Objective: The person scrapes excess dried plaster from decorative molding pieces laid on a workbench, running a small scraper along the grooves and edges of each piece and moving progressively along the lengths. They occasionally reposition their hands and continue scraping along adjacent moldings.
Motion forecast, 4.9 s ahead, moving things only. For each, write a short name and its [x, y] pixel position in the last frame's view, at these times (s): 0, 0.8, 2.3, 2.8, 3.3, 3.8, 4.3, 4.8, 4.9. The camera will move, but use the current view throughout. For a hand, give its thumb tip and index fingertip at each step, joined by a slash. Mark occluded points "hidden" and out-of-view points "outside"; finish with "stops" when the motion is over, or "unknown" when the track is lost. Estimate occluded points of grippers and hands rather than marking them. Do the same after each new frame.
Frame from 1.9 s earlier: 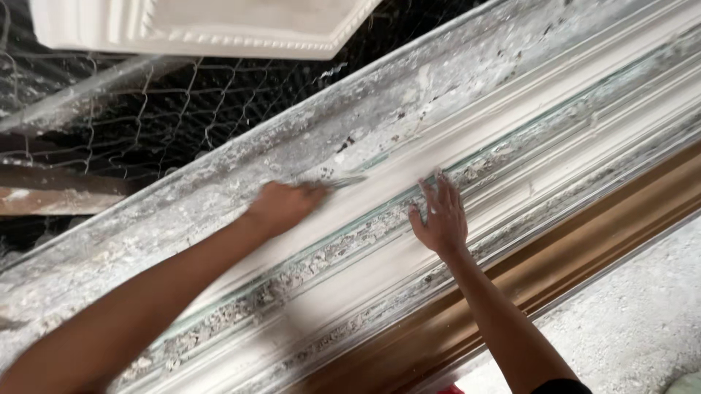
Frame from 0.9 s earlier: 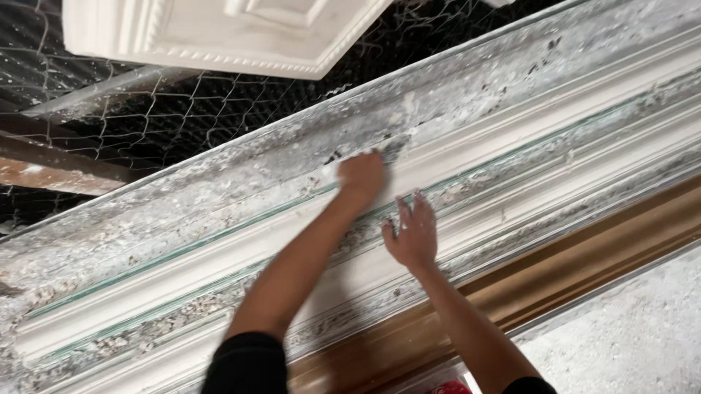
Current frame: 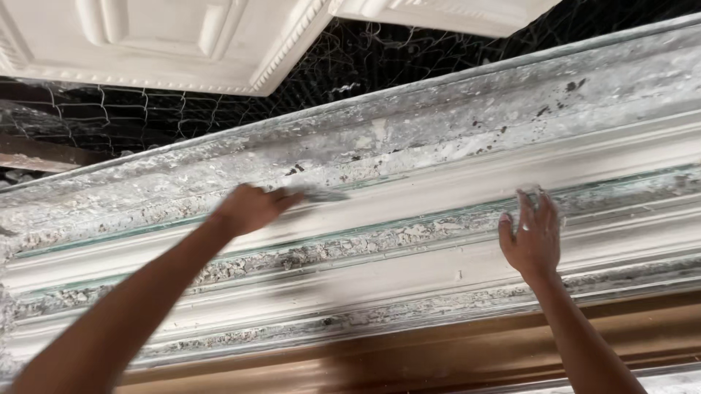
metal scraper with purple handle: [308, 196] [367, 186] [438, 164] [510, 145] [411, 179] [392, 176] [459, 155] [465, 158] [453, 160]
left hand: [277, 202]/[306, 190] [347, 194]/[372, 188] [435, 167]/[428, 168] [499, 149]/[492, 146] [380, 191]/[406, 177] [377, 183]/[402, 169] [455, 165]/[458, 150] [438, 173]/[439, 157] [440, 174]/[441, 156]
right hand: [505, 216]/[521, 191] [509, 218]/[529, 191] [511, 214]/[528, 189] [507, 217]/[523, 191] [492, 219]/[510, 195] [594, 202]/[605, 175] [646, 190]/[655, 168] [636, 192]/[652, 168] [640, 191]/[655, 166]

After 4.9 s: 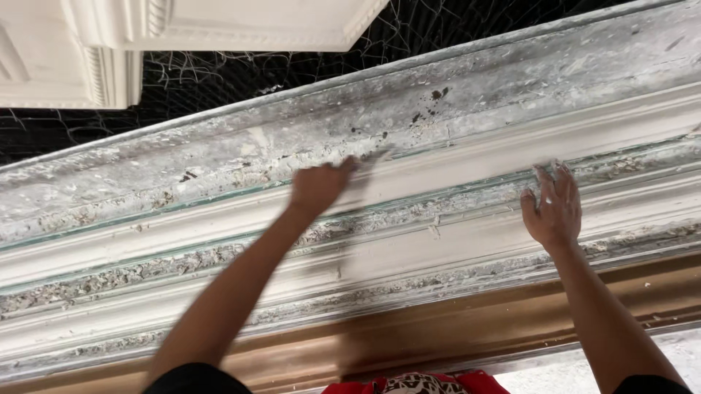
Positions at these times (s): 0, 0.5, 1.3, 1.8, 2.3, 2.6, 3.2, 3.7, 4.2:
metal scraper with purple handle: [358, 162] [446, 142] [518, 131] [476, 141] [421, 143] [573, 113] [475, 132] [460, 146] [513, 127]
left hand: [345, 176]/[349, 158] [431, 159]/[430, 140] [501, 140]/[499, 137] [451, 148]/[468, 140] [424, 149]/[415, 142] [561, 125]/[552, 118] [478, 136]/[467, 125] [454, 154]/[470, 137] [486, 143]/[510, 123]
right hand: [527, 191]/[540, 167] [526, 192]/[540, 169] [523, 194]/[535, 170] [499, 198]/[518, 174] [656, 158]/[675, 135] [661, 161]/[675, 143] [665, 161]/[680, 144] [663, 161]/[682, 141] [660, 159]/[683, 136]

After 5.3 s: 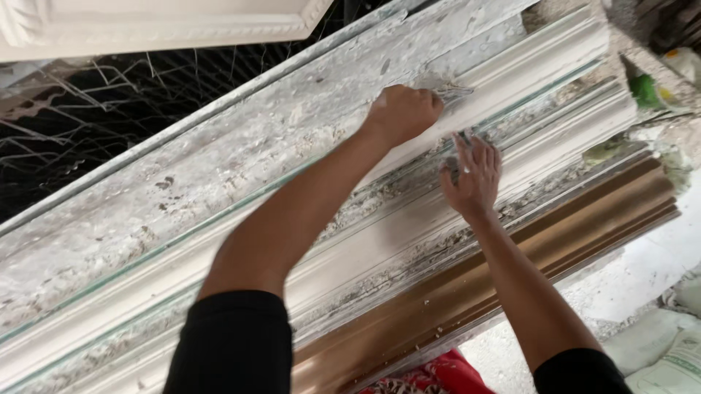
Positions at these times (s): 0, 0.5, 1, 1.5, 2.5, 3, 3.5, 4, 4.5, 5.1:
metal scraper with purple handle: [438, 98] [268, 177] [346, 127] [438, 71] [360, 132] [365, 134] [379, 127] [441, 94] [529, 43] [430, 93]
left hand: [420, 110]/[428, 98] [268, 183]/[267, 173] [348, 137]/[343, 131] [433, 80]/[421, 85] [338, 156]/[357, 129] [348, 150]/[365, 125] [363, 144]/[381, 120] [413, 113]/[436, 89] [520, 44]/[510, 52] [405, 109]/[421, 86]
right hand: [445, 162]/[456, 133] [440, 161]/[455, 128] [429, 162]/[442, 129] [426, 161]/[439, 127] [545, 97]/[568, 64] [545, 97]/[569, 65] [547, 100]/[570, 65] [548, 105]/[569, 70] [554, 102]/[572, 66] [542, 106]/[565, 67]

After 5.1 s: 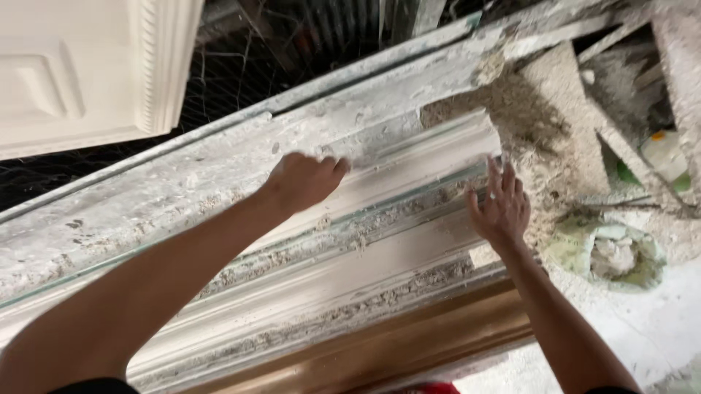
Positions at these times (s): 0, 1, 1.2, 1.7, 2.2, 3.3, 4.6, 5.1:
metal scraper with purple handle: [346, 166] [420, 133] [436, 126] [449, 117] [289, 182] [467, 119] outside outside
left hand: [319, 179]/[339, 158] [476, 126]/[473, 133] [424, 137]/[419, 143] [446, 126]/[443, 127] [292, 187]/[292, 177] [446, 126]/[455, 117] outside outside
right hand: [470, 187]/[494, 153] [472, 185]/[494, 152] [473, 188]/[493, 155] [474, 187]/[494, 156] [469, 187]/[491, 157] [471, 190]/[491, 159] outside outside

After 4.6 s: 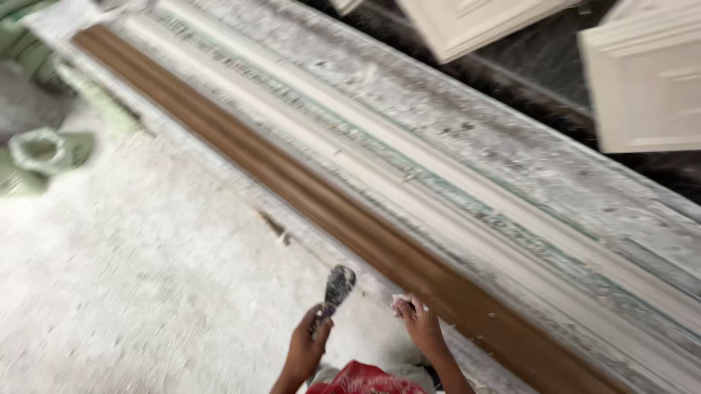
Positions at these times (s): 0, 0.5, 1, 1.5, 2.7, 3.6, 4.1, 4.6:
metal scraper with purple handle: [331, 303] [197, 329] [137, 250] [117, 175] [130, 121] [123, 107] [177, 89] [196, 73]
left hand: [331, 319]/[327, 304] [203, 339]/[199, 334] [139, 255]/[135, 256] [115, 180]/[121, 183] [132, 117]/[142, 122] [125, 110]/[126, 107] [173, 81]/[177, 91] [176, 65]/[178, 53]
right hand: [397, 300]/[395, 300] [292, 277]/[290, 279] [210, 202]/[219, 207] [191, 163]/[197, 164] [156, 138]/[173, 141] [168, 122]/[175, 123] [166, 106]/[194, 100] [189, 77]/[207, 77]

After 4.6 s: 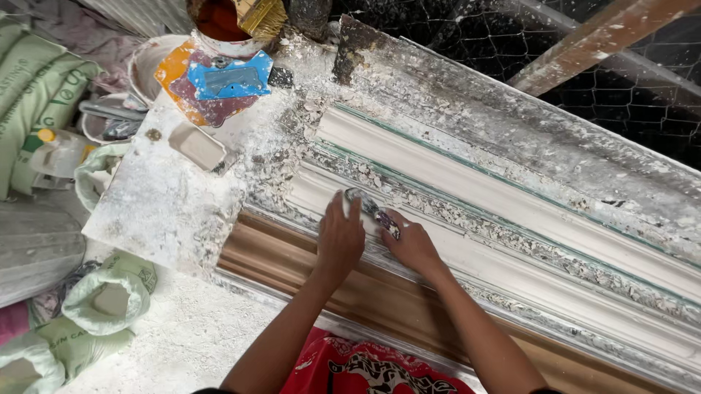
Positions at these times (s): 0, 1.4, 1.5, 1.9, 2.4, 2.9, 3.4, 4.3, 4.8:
metal scraper with purple handle: [373, 212] [406, 215] [362, 198] [395, 210] [378, 203] [358, 192] [349, 183] [385, 208] [373, 211]
left hand: [356, 221]/[350, 197] [338, 214]/[324, 188] [333, 216]/[320, 190] [331, 215]/[320, 190] [330, 213]/[320, 189] [328, 205]/[318, 181] [345, 207]/[349, 197] [372, 216]/[380, 203] [343, 203]/[381, 215]
right hand: [380, 232]/[386, 211] [405, 213]/[397, 220] [366, 200]/[359, 209] [400, 210]/[392, 211] [376, 206]/[373, 208] [355, 199]/[359, 198] [377, 246]/[371, 227] [505, 313]/[527, 309] [499, 314]/[523, 312]

